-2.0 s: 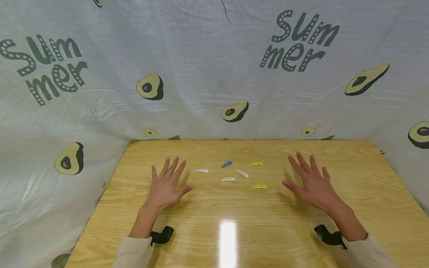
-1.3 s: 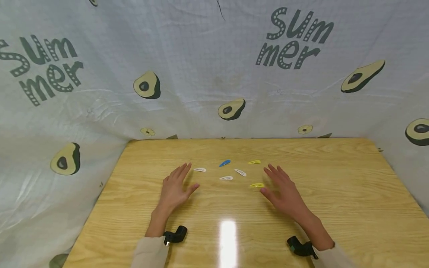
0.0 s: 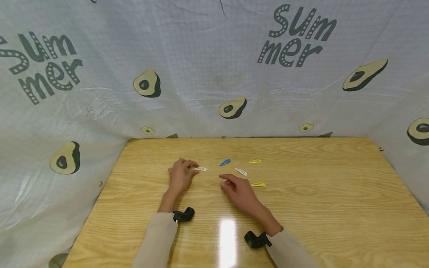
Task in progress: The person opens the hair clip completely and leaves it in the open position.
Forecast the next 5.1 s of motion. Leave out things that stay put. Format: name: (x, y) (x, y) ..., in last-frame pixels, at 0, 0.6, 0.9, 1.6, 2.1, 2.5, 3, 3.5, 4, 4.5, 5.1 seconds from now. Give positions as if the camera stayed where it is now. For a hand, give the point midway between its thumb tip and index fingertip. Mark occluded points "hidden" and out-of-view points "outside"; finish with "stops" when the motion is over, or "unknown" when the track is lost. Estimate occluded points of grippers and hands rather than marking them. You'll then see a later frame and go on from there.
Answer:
white snap hair clip: (200, 169) (200, 170) (205, 171) (212, 177) (217, 181) (223, 187) (233, 197) (244, 205) (250, 208) stops
left hand: (196, 169) (195, 171) (198, 173) (204, 177) (209, 182) (214, 188) (223, 197) (235, 205) (241, 207) stops
right hand: (217, 180) (209, 173) (207, 170) (208, 177) (213, 182) (220, 186) (230, 197) (242, 204) (248, 208) stops

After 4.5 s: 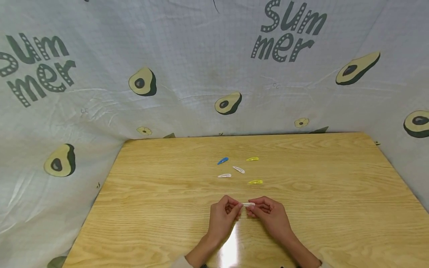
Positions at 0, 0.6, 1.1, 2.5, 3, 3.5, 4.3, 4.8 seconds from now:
white snap hair clip: (248, 204) (248, 204) (247, 203) (275, 187) (284, 183) stops
left hand: (238, 206) (238, 207) (239, 207) (266, 189) (274, 184) stops
right hand: (246, 204) (246, 205) (246, 204) (277, 187) (287, 183) stops

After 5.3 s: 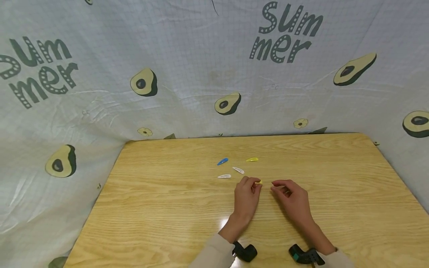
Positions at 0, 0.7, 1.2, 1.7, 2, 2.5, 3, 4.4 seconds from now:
yellow snap hair clip: (258, 182) (253, 181) (249, 182) (247, 187) (246, 191) (244, 198) (245, 197) (245, 194)
left hand: (258, 183) (243, 186) (241, 187) (241, 185) (238, 191) (236, 198) stops
right hand: (270, 186) (254, 181) (252, 184) (248, 189) (246, 192) (245, 198) stops

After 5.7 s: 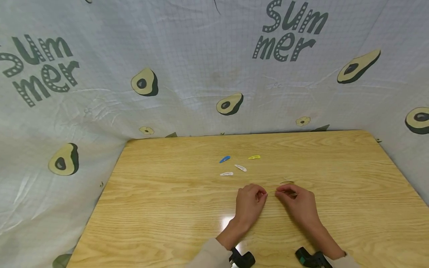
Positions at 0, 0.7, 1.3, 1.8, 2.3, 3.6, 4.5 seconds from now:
yellow snap hair clip: (271, 192) (285, 187) (285, 185) (285, 186) (286, 188) stops
left hand: (263, 194) (277, 189) (277, 188) (277, 187) (278, 190) (236, 187) (218, 176)
right hand: (273, 191) (288, 188) (289, 186) (289, 186) (289, 188) (253, 184) (229, 176)

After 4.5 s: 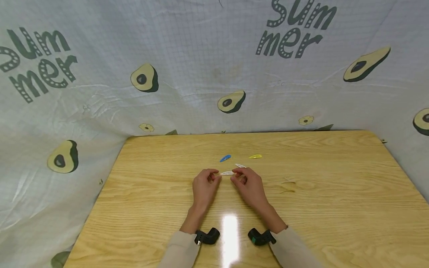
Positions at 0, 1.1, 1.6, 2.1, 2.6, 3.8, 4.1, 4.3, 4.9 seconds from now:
white snap hair clip: (227, 173) (227, 177) (227, 178) (231, 180) (239, 185) (244, 185) stops
left hand: (217, 175) (220, 178) (220, 178) (223, 180) (229, 184) (234, 184) stops
right hand: (229, 175) (227, 177) (228, 179) (231, 181) (237, 185) (243, 185) stops

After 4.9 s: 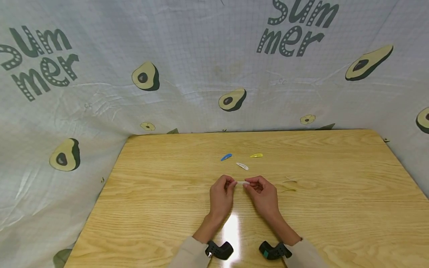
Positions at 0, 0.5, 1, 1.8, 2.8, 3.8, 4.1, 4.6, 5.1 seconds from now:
white snap hair clip: (242, 182) (239, 178) (240, 177) (238, 181) (226, 178) (201, 177) (197, 176) stops
left hand: (233, 183) (231, 178) (232, 178) (231, 180) (217, 177) (193, 176) (189, 175) stops
right hand: (242, 183) (240, 178) (241, 178) (239, 182) (228, 180) (203, 178) (199, 178) stops

